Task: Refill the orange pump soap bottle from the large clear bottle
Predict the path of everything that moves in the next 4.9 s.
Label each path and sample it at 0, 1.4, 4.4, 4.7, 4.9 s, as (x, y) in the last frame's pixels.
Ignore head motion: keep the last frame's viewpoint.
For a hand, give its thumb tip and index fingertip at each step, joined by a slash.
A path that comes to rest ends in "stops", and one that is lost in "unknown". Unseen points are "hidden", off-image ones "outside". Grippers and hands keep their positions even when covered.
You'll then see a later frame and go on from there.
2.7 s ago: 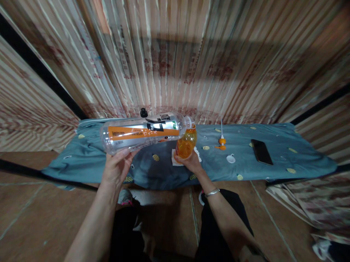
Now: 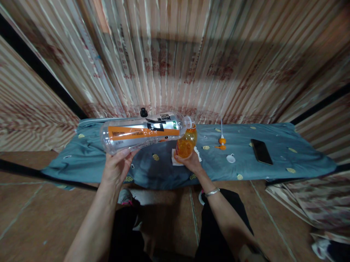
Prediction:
left hand: (135, 146)/(122, 129) (134, 146)/(123, 132) (130, 139)/(122, 128) stops

